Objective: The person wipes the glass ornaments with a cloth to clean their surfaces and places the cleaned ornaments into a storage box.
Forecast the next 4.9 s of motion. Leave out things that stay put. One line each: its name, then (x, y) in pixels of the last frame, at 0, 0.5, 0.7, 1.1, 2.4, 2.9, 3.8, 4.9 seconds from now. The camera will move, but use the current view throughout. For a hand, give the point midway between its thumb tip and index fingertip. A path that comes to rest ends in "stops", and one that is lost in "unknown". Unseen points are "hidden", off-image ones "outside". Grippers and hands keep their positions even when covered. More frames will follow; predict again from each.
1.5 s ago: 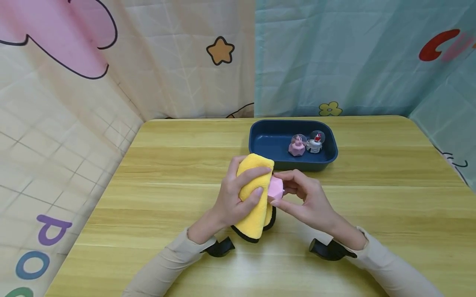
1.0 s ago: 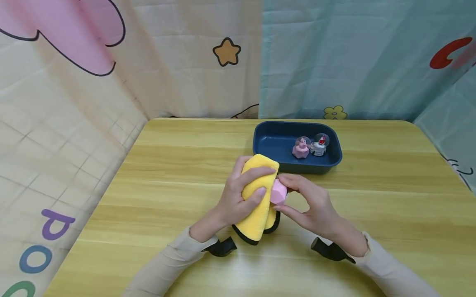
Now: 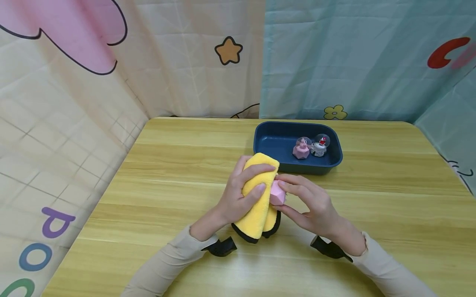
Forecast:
yellow cloth with black trim: (257, 196) (259, 198) (260, 199) (261, 199) (262, 200) (261, 201) (263, 203) (263, 205)
glass globe ornament with pink faceted base: (276, 193) (279, 193) (280, 193) (281, 193) (286, 188) (291, 189) (286, 199) (283, 196)
left hand: (269, 177) (271, 181) (273, 183) (273, 185) (274, 182) (272, 181) (274, 183) (271, 187)
right hand: (276, 197) (279, 197) (280, 196) (279, 195) (283, 186) (291, 177) (272, 197) (279, 195)

